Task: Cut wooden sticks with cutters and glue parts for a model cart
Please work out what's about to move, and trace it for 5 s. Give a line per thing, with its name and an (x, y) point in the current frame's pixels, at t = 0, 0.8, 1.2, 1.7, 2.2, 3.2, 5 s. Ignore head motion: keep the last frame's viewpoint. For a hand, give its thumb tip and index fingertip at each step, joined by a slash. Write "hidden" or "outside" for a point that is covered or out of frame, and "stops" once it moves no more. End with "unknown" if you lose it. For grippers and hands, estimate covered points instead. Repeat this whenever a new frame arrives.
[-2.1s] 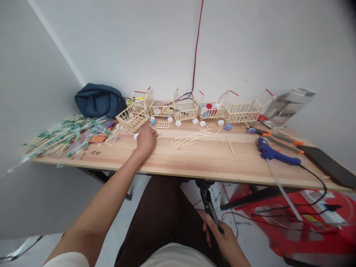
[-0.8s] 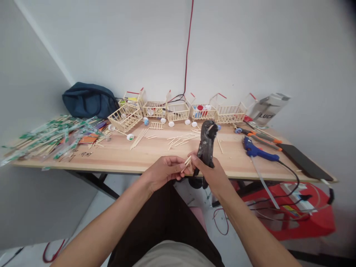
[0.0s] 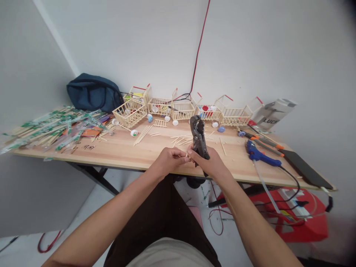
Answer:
black cutters: (199, 139) (184, 138) (190, 136) (202, 140) (190, 141) (198, 142) (214, 180)
short wooden sticks: (187, 156) (182, 154) (184, 152) (183, 155) (186, 159) (187, 160) (178, 154)
left hand: (194, 159)/(191, 162) (183, 158)/(182, 161) (185, 156)/(184, 157) (184, 157)/(183, 160) (190, 164)/(186, 165) (192, 164)/(191, 166) (179, 157)/(174, 164)
right hand: (189, 151)/(189, 154) (186, 151)/(183, 153) (189, 149)/(186, 149) (195, 149)/(195, 150) (187, 155)/(187, 155) (187, 155)/(191, 159) (216, 176)/(205, 192)

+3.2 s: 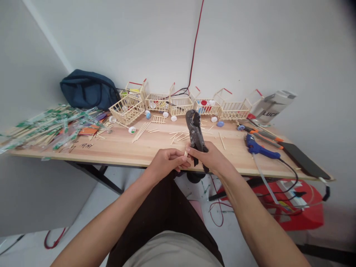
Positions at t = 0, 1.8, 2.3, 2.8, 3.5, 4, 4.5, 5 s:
black cutters: (196, 136) (213, 173) (194, 201) (190, 207) (204, 202) (209, 195) (216, 137) (218, 139)
short wooden sticks: (186, 155) (176, 149) hidden hidden hidden hidden (198, 152) (200, 158)
left hand: (190, 159)/(190, 160) (178, 153)/(173, 159) (156, 129)/(152, 130) (157, 124)/(154, 127) (171, 135)/(171, 137) (171, 129)/(171, 131) (203, 156)/(198, 157) (201, 165)/(203, 167)
right hand: (186, 150)/(189, 154) (215, 170)/(204, 185) (201, 195)/(185, 214) (199, 213)/(184, 236) (204, 216)/(191, 222) (206, 202)/(196, 208) (202, 146)/(202, 150) (203, 147)/(204, 155)

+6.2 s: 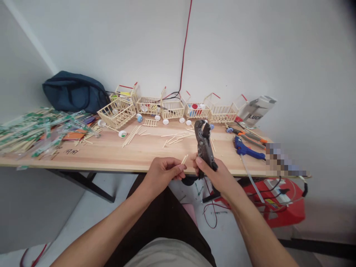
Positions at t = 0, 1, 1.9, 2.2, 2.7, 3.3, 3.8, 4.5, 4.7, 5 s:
black cutters: (205, 148) (196, 173) (193, 175) (192, 175) (191, 178) (192, 180) (191, 181) (192, 181) (193, 182) (195, 185)
short wooden sticks: (184, 160) (183, 161) (183, 166) (184, 165) (184, 169) (184, 170) (185, 171) (184, 171) (185, 172) (188, 175)
left hand: (189, 166)/(186, 175) (169, 171)/(175, 173) (172, 175)/(176, 177) (174, 173)/(176, 176) (176, 175)/(178, 178) (176, 176)/(178, 178) (177, 177)/(178, 179) (177, 177)/(179, 179) (179, 178)/(180, 180) (182, 181)/(183, 183)
right hand: (196, 159)/(194, 167) (197, 183)/(190, 185) (193, 184)/(198, 200) (192, 183)/(191, 196) (189, 186)/(192, 201) (186, 187)/(191, 202) (186, 187)/(187, 198) (186, 188)/(193, 204) (186, 188)/(193, 205) (188, 190)/(193, 207)

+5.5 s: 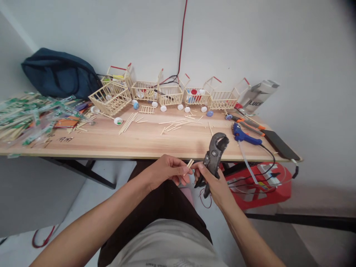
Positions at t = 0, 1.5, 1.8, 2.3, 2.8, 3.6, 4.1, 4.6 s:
black cutters: (212, 160) (199, 173) (200, 174) (198, 173) (204, 147) (168, 132) (171, 131) (185, 132)
short wooden sticks: (190, 165) (133, 110) (137, 117) (153, 128) (174, 143) hidden hidden (174, 150)
left hand: (192, 169)/(191, 175) (135, 111)/(135, 114) (139, 120)/(138, 122) (158, 132)/(159, 131) (176, 145)/(170, 147) (168, 142)/(171, 144) (169, 143)/(173, 144) (177, 157)/(175, 153)
right hand: (199, 164)/(193, 170) (190, 175)/(186, 181) (190, 176)/(185, 181) (188, 178)/(184, 183) (191, 151)/(187, 153) (174, 139)/(174, 140) (173, 137)/(175, 140) (172, 142)/(177, 150)

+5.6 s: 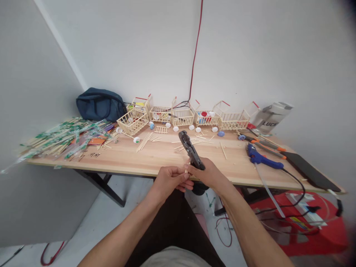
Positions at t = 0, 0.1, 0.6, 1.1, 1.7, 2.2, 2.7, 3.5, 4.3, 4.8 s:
black cutters: (192, 152) (191, 153) (206, 170) (202, 181) (202, 182) (209, 189) (214, 190) stops
short wooden sticks: (186, 171) (186, 172) (186, 168) (188, 169) (190, 171) (201, 178) hidden hidden hidden (202, 171)
left hand: (193, 173)/(192, 178) (194, 174)/(191, 179) (187, 173)/(188, 180) (182, 174)/(181, 182) (175, 181)/(181, 182) (193, 186)/(193, 188) (201, 185)/(200, 187) (206, 187)/(205, 186) (205, 186)/(206, 185) (206, 177)/(206, 178)
right hand: (187, 166)/(190, 169) (187, 166)/(189, 169) (205, 173)/(197, 183) (204, 187)/(196, 190) (200, 189)/(198, 194) (208, 195)/(205, 204) (212, 196)/(210, 209) (214, 195)/(215, 212) (215, 198)/(217, 215) (219, 194)/(209, 198)

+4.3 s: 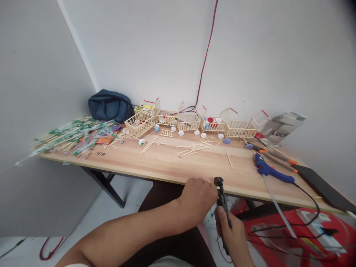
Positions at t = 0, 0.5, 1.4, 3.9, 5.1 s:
black cutters: (222, 202) (220, 201) (217, 194) (205, 206) (212, 159)
short wooden sticks: hidden (207, 179) (206, 179) hidden (197, 177)
left hand: (209, 195)/(210, 194) (211, 185)/(210, 186) (196, 184)/(203, 180) unknown
right hand: (218, 208)/(220, 227) (224, 205)/(212, 208) (220, 202)/(218, 219) (210, 209)/(198, 224) (199, 167)/(200, 173)

